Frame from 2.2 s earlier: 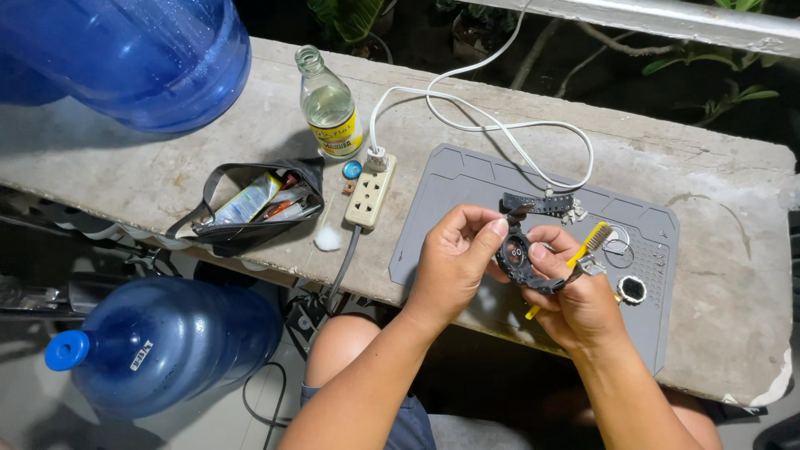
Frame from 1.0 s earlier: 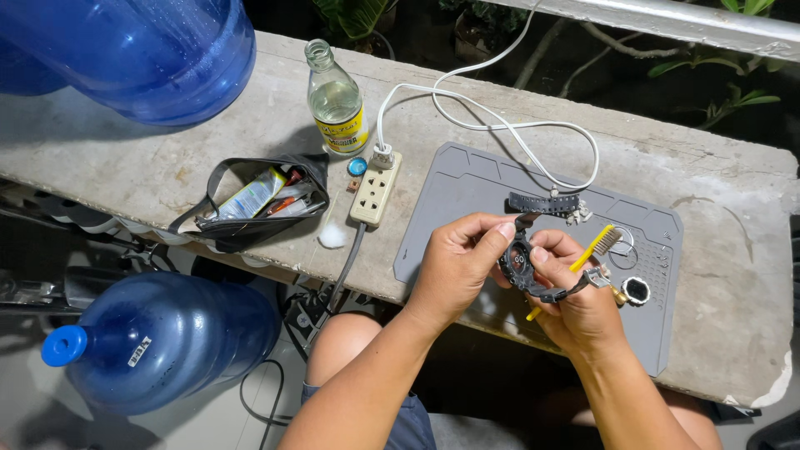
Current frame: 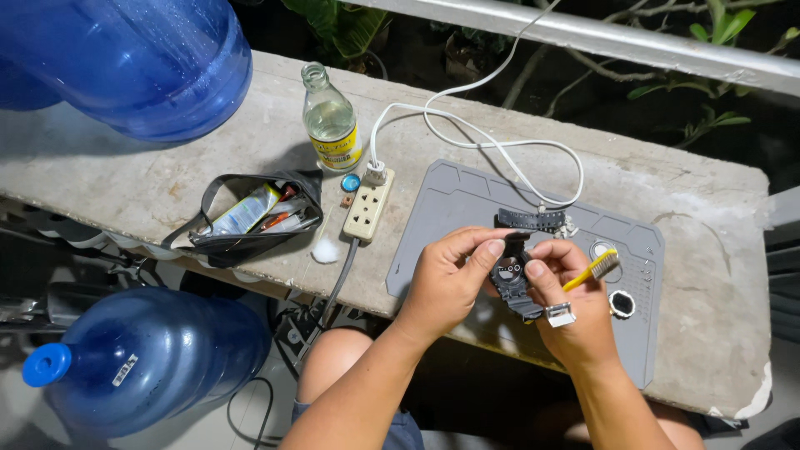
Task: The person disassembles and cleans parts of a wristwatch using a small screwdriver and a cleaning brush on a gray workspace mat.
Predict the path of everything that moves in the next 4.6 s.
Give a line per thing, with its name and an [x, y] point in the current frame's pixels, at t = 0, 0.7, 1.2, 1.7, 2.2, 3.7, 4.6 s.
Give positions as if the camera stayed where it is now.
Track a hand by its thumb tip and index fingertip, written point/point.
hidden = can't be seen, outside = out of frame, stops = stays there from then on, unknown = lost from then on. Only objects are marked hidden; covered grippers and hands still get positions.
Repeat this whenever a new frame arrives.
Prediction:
black wristwatch case with strap: [510, 274] [510, 273] [509, 272] [510, 255] [513, 253] [504, 258] [504, 259]

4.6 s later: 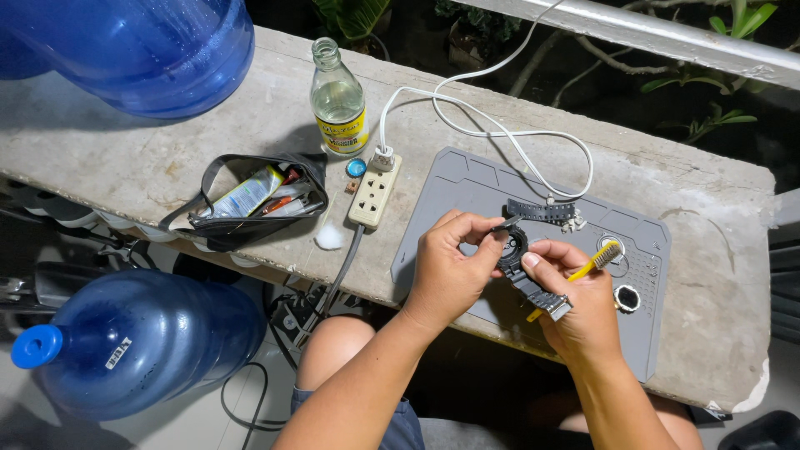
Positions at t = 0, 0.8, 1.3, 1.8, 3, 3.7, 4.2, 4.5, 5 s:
black wristwatch case with strap: [511, 250] [511, 250] [512, 248] [514, 254] [512, 265] stops
left hand: [500, 234]/[503, 223] [500, 233]/[502, 222] [503, 232]/[504, 222] [505, 236]/[514, 225] [509, 246]/[519, 238] [505, 252]/[519, 240] [506, 246]/[514, 233] [503, 243]/[510, 229] [503, 242]/[510, 240]
right hand: [519, 253]/[529, 242] [520, 257]/[531, 246] [524, 252]/[535, 243] [538, 255]/[534, 244] [534, 270]/[536, 265] [534, 271]/[535, 269] [535, 261]/[532, 250] [533, 264]/[534, 249] [529, 265]/[534, 250]

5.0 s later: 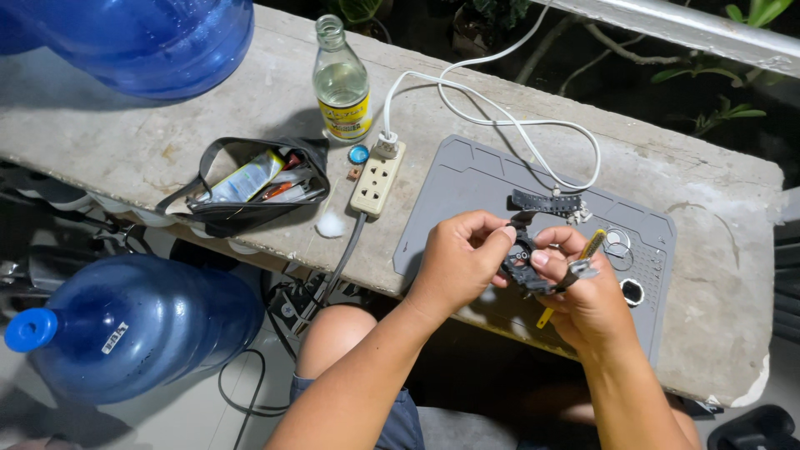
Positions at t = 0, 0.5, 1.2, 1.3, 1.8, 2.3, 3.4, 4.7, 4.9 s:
black wristwatch case with strap: [520, 257] [522, 253] [521, 253] [521, 255] [515, 249] [514, 254] [519, 258] [481, 233] [484, 235]
yellow cleaning brush: [572, 275] [568, 275] [563, 275] [566, 276] [578, 271] [582, 268] [585, 270] [520, 271] [503, 265]
left hand: [510, 232]/[517, 231] [504, 229]/[509, 243] [503, 227]/[509, 241] [505, 228]/[510, 240] [509, 221]/[517, 219] [512, 225]/[522, 224] [516, 233]/[528, 229] [494, 218]/[491, 202] [499, 224]/[493, 204]

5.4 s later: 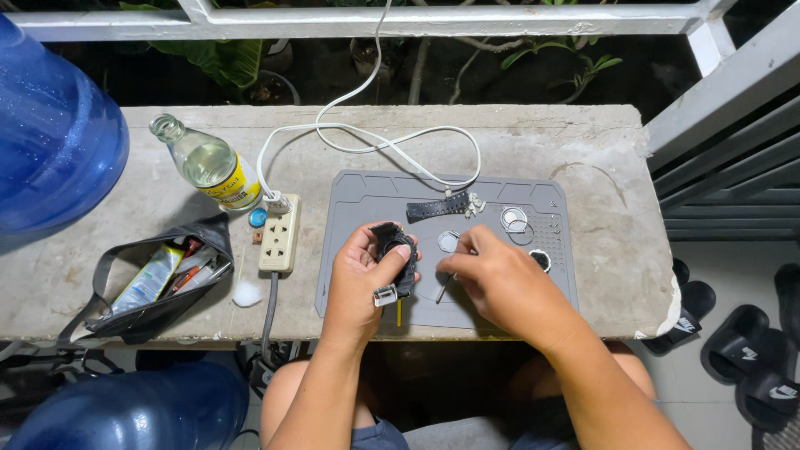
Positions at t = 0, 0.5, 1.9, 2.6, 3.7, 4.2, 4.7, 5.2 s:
black wristwatch case with strap: [396, 256] [393, 257] [415, 268] stops
metal tweezers: [448, 281] [472, 238] [438, 258] [443, 262] [445, 270] stops
left hand: [408, 247]/[399, 227] [403, 244]/[397, 226] [401, 251]/[399, 240] stops
right hand: [468, 278]/[450, 276] [480, 235]/[464, 236] [431, 258]/[438, 265] [428, 262]/[440, 266] [424, 263]/[428, 273] stops

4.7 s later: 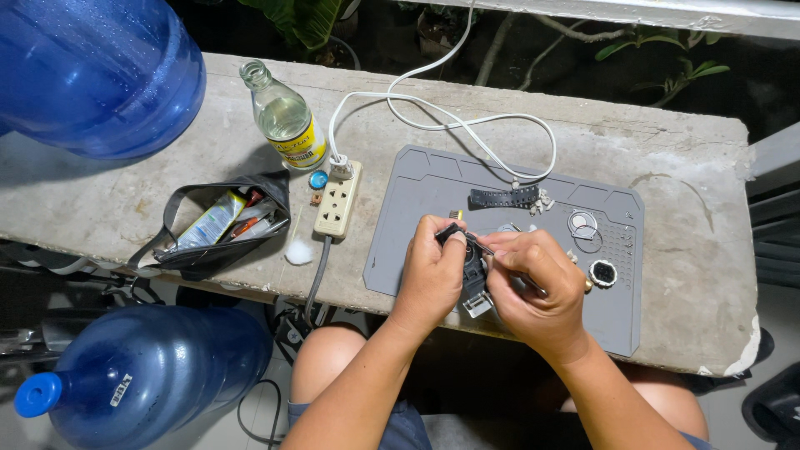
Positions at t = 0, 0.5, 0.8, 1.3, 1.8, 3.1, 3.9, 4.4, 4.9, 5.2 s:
metal tweezers: [506, 264] [508, 263] [501, 262] [488, 260] [489, 265] [528, 265] [527, 264] [508, 279] [529, 275] [525, 279]
left hand: [451, 233]/[456, 227] [451, 232]/[455, 226] [451, 232]/[457, 225] [456, 237]/[459, 230] [459, 247]/[461, 237] [453, 268]/[465, 255] [453, 270]/[465, 260] [448, 271]/[458, 255] [459, 273]/[466, 256] [465, 252]/[463, 253]
right hand: [490, 251]/[496, 267] [487, 251]/[495, 265] [483, 253]/[489, 263] [484, 266]/[494, 270] [485, 271]/[495, 274] [492, 261]/[507, 262] [495, 262]/[511, 261] [485, 273]/[495, 284] [491, 271]/[510, 278] [488, 273]/[508, 278]

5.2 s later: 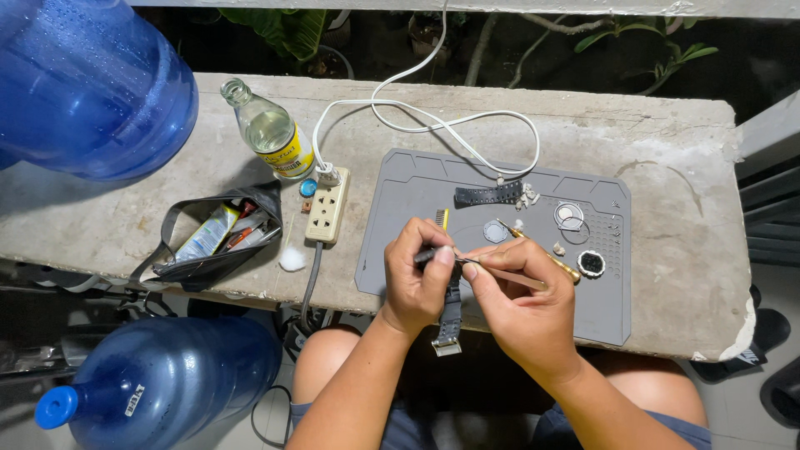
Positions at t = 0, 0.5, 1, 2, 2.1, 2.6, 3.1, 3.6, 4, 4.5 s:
black wristwatch case with strap: [450, 273] [445, 254] [465, 249] [470, 257] [469, 258] [467, 259] [459, 250] [464, 243] [449, 237] [458, 248]
metal tweezers: [505, 274] [535, 240] [525, 246] [496, 254] [498, 256] [510, 251] [511, 254] [517, 240] [558, 229] [513, 242]
left hand: [446, 250]/[445, 251] [437, 226]/[438, 226] [460, 230]/[462, 223] [468, 234]/[467, 232] [467, 236]/[465, 234] [463, 237]/[463, 235] [447, 239]/[448, 226] [460, 232]/[465, 221] [437, 210]/[448, 209] [445, 215]/[452, 212]
right hand: [470, 270]/[488, 274] [536, 230]/[522, 232] [484, 240]/[481, 236] [493, 249]/[491, 250] [492, 249]/[492, 249] [490, 251]/[491, 256] [480, 244]/[480, 252] [491, 239]/[489, 226] [579, 230]/[542, 190] [484, 241]/[489, 233]

